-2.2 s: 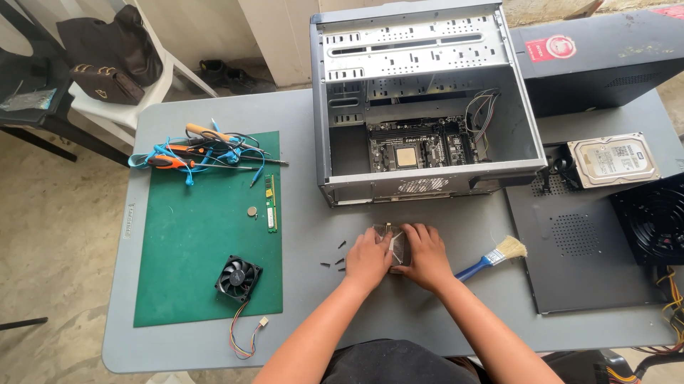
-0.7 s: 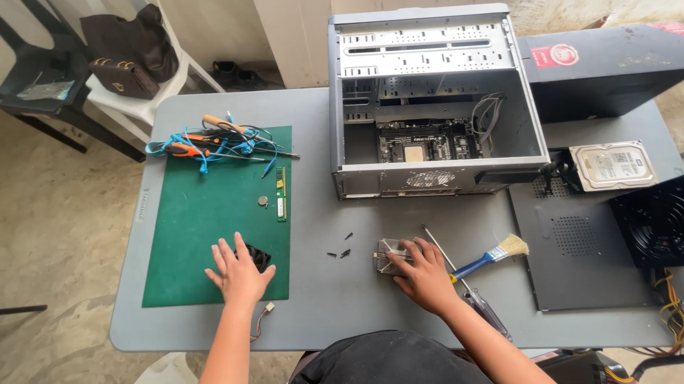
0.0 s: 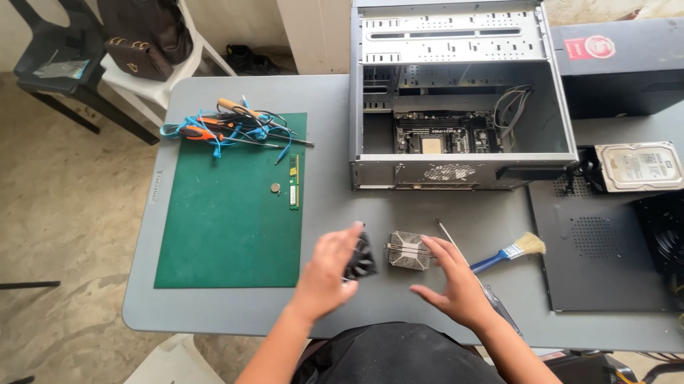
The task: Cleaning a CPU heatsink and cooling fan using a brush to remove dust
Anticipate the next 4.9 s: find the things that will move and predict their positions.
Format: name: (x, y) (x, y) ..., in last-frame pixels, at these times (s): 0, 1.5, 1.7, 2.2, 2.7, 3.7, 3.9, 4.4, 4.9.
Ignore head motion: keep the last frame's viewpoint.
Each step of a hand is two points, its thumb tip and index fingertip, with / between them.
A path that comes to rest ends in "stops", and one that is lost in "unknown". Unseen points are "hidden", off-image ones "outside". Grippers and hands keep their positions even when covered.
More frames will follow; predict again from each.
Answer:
small black cooling fan with wires: (358, 257) (407, 250) (405, 240) (418, 251) (426, 267) (439, 274) (441, 266) (448, 257) (461, 266)
aluminium CPU heatsink: (408, 251) (394, 254) (390, 245) (394, 250) (413, 238) (402, 270) (403, 267) (388, 253) (360, 258)
left hand: (351, 278)/(357, 227) (397, 241)/(377, 237) (403, 239)/(397, 224) (396, 228)/(407, 222) (390, 233)/(401, 221) (396, 243)/(407, 221) (398, 240)/(411, 227) (373, 236)/(373, 229) (411, 287)/(441, 290)
right hand: (412, 288)/(422, 239) (417, 273)/(404, 228) (399, 266)/(407, 210) (417, 285)/(406, 219) (418, 251)/(433, 193) (433, 298)/(423, 240) (429, 298)/(424, 229) (441, 288)/(439, 220) (450, 294)/(446, 237)

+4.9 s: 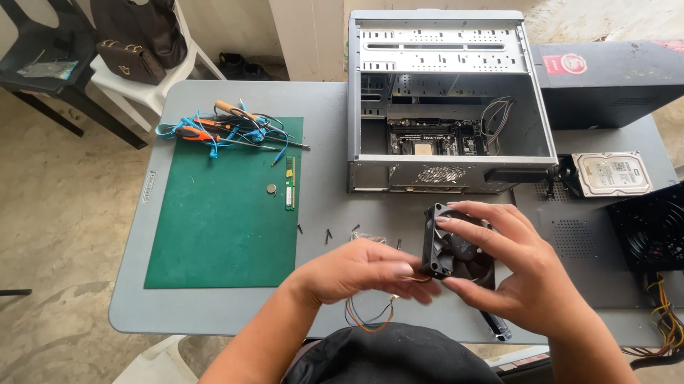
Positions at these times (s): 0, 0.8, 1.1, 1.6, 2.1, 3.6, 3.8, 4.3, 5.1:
small black cooling fan with wires: (458, 247) (441, 247) (430, 248) (400, 249) (414, 255) (426, 273) (432, 268) (421, 257) (434, 277)
left hand: (411, 272)/(437, 278) (400, 271)/(399, 291) (394, 269)/(390, 289) (373, 269)/(377, 285) (383, 281)/(387, 289) (387, 262)/(392, 254) (390, 257)/(392, 247) (374, 241)/(383, 253) (391, 244)/(396, 246)
right hand: (447, 279)/(443, 225) (420, 275)/(432, 226) (409, 259)/(422, 228) (387, 275)/(402, 216) (397, 290)/(418, 222) (407, 270)/(447, 259) (412, 265)/(454, 247) (410, 270)/(435, 226) (426, 292)/(430, 228)

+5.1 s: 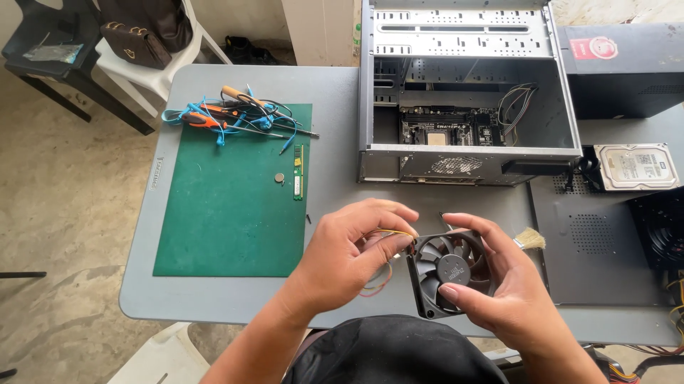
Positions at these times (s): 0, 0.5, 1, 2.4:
small black cooling fan with wires: (451, 273) (445, 304) (434, 313) (444, 309)
left hand: (407, 238)/(412, 241) (427, 267)/(434, 275) (447, 269)/(452, 279) (404, 296)/(388, 292)
right hand: (441, 287)/(446, 221) (448, 314)/(420, 247) (427, 325)/(411, 287) (447, 326)/(418, 267)

